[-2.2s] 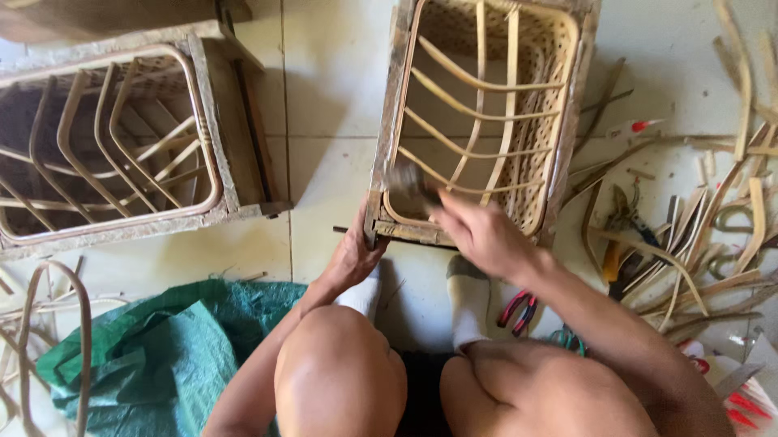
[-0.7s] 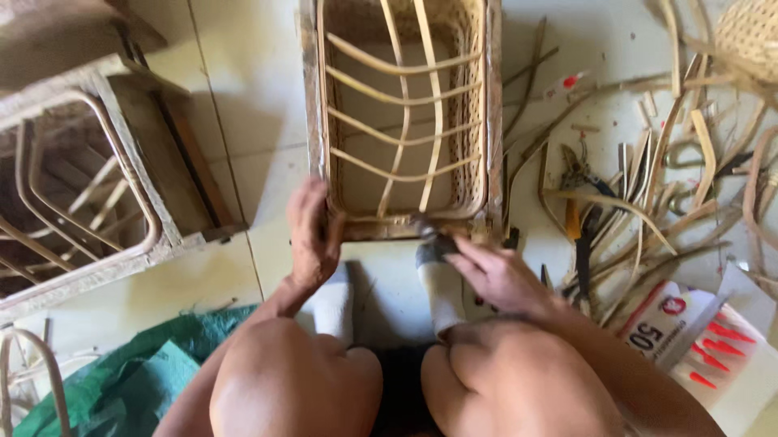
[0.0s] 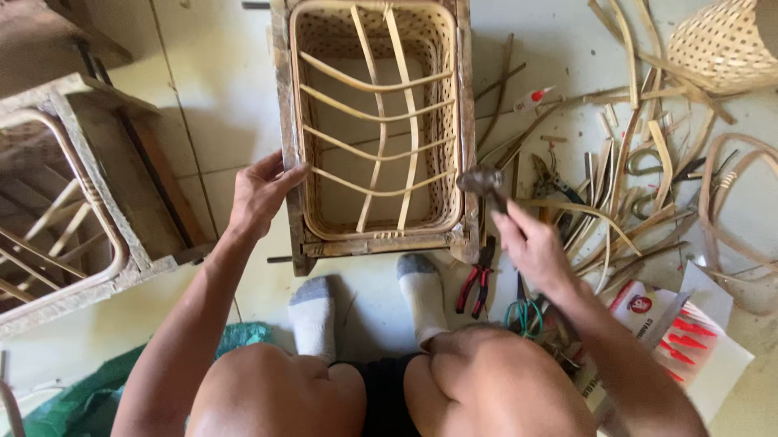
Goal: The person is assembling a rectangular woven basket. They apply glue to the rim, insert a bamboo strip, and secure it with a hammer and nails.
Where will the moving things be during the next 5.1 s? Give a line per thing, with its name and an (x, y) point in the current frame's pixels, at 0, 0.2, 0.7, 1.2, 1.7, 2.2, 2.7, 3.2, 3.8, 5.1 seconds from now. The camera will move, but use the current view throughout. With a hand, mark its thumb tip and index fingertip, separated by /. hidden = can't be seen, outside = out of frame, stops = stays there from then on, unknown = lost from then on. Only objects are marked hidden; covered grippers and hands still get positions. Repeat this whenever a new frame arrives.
hammer with dark metal head: (496, 200) (493, 156) outside (491, 120) (510, 276) (518, 275) stops
small glue bottle with red nozzle: (528, 101) (528, 101) (528, 101) (528, 101) (528, 101) (528, 101) (551, 92) (421, 20) outside (384, 1)
left hand: (303, 170)/(296, 150) (303, 161)/(296, 143) (302, 154)/(295, 137) (257, 174)/(269, 170) (360, 251)/(346, 229) (368, 263)/(352, 239) (291, 161)/(279, 134) (313, 55)/(276, 25) (310, 62)/(273, 32) (308, 64)/(273, 29)
right hand: (505, 222)/(498, 202) (504, 176)/(495, 164) outside/(448, 22) (486, 134)/(483, 128) (503, 291)/(511, 283) (534, 146)/(561, 133) (538, 80)/(548, 89) (421, 53)/(427, 21) (383, 31)/outside (399, 27)/outside

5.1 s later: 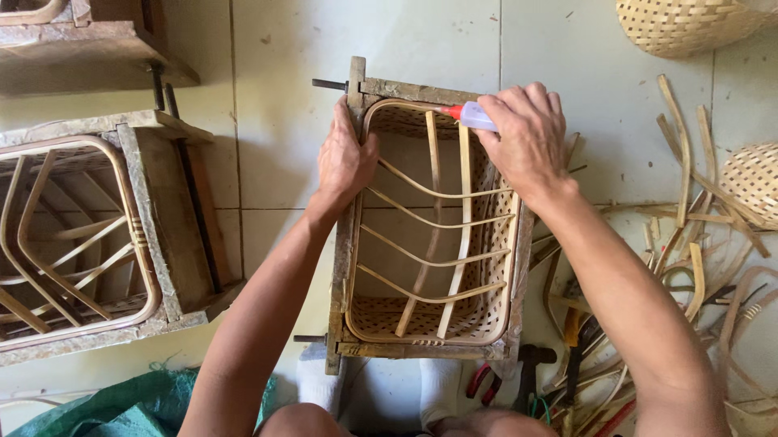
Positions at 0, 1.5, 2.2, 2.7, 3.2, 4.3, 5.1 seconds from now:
small glue bottle with red nozzle: (475, 115) (536, 126) (594, 161) (549, 218) (543, 244) (535, 309) (527, 342)
left hand: (371, 134)/(343, 92) (367, 132)/(346, 92) (368, 134)/(342, 91) (354, 207)/(335, 176) (343, 264)/(333, 231) stops
right hand: (476, 126)/(483, 102) (532, 135)/(536, 116) (565, 167)/(587, 149) (536, 208)/(532, 216) (534, 234)/(527, 239) (523, 291)/(516, 294) (516, 324)/(508, 329)

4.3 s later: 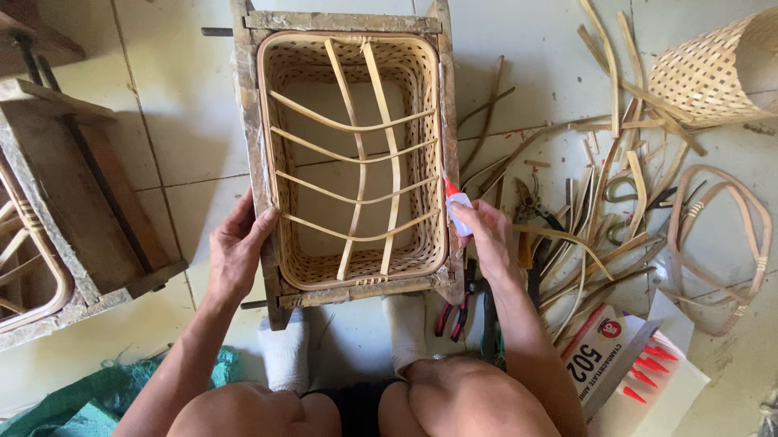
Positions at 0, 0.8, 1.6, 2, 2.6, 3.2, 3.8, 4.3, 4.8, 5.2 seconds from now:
small glue bottle with red nozzle: (459, 211) (458, 244) (463, 312) (470, 295) (461, 290) (440, 294) (416, 295) (392, 300) (367, 307) (360, 307)
left hand: (271, 213)/(259, 183) (270, 214)/(259, 184) (276, 242)/(255, 202) (310, 297)/(275, 245) (309, 298)/(275, 244) (308, 299)/(271, 243) (311, 310)/(270, 244) stops
right hand: (458, 207)/(455, 215) (458, 242)/(455, 251) (459, 310)/(457, 307) (466, 306)/(473, 278) (466, 297)/(466, 275) (444, 304)/(441, 280) (422, 303)/(415, 280) (399, 308)/(389, 285) (371, 314)/(366, 294) (363, 317)/(359, 296)

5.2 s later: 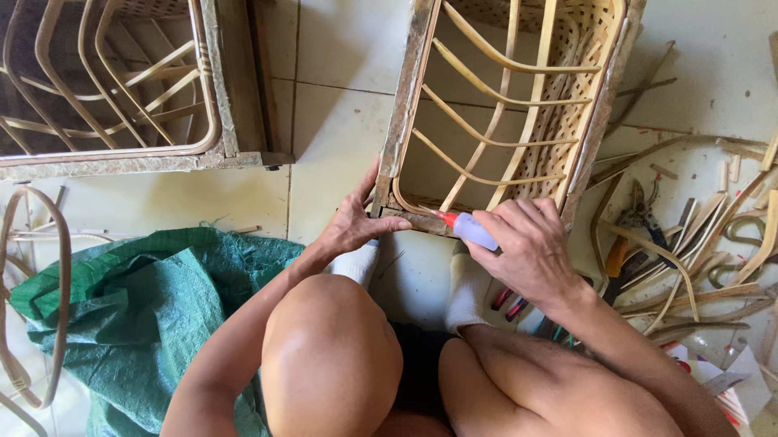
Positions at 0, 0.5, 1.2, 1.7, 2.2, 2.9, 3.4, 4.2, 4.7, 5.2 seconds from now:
small glue bottle with red nozzle: (472, 229) (465, 216) (422, 135) (434, 90) (433, 90) (450, 42) (442, 42) outside outside outside
left hand: (407, 227)/(382, 153) (406, 225)/(382, 153) (401, 211)/(383, 157) (401, 213)/(383, 157) (402, 210)/(382, 155) stops
right hand: (470, 240)/(476, 217) (462, 226)/(467, 205) (431, 126)/(418, 117) (437, 75)/(433, 70) (442, 77)/(429, 70) (461, 28)/(452, 22) (449, 24)/(439, 16) outside outside unknown

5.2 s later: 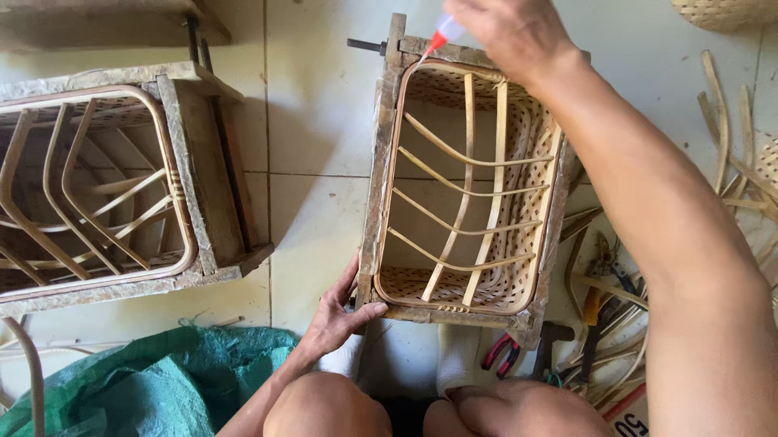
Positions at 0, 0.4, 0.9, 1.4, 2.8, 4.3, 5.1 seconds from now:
small glue bottle with red nozzle: (465, 78) (493, 82) (491, 68) (521, 77) (562, 87) (585, 91) (558, 197)

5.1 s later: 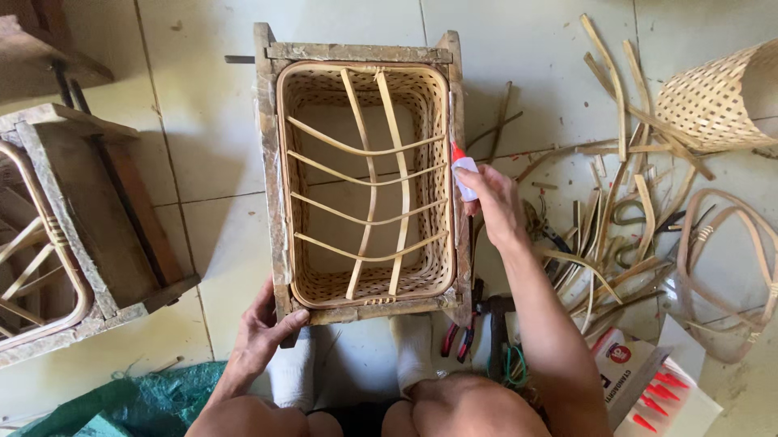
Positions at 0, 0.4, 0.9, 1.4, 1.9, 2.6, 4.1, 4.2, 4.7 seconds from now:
small glue bottle with red nozzle: (464, 175) (468, 189) (468, 217) (469, 264) (468, 282) (474, 318) (437, 328) (432, 326) (405, 328)
left hand: (305, 314)/(290, 269) (304, 314)/(285, 266) (305, 314)/(290, 268) (303, 316)/(289, 269) (303, 318)/(288, 273) (311, 319)/(288, 272) (317, 331)/(286, 269) stops
right hand: (463, 172)/(461, 178) (468, 192)/(465, 198) (467, 213)/(464, 224) (470, 265)/(465, 269) (468, 281)/(465, 285) (471, 327)/(477, 300) (441, 336)/(435, 314) (438, 334)/(431, 314) (411, 335)/(404, 316)

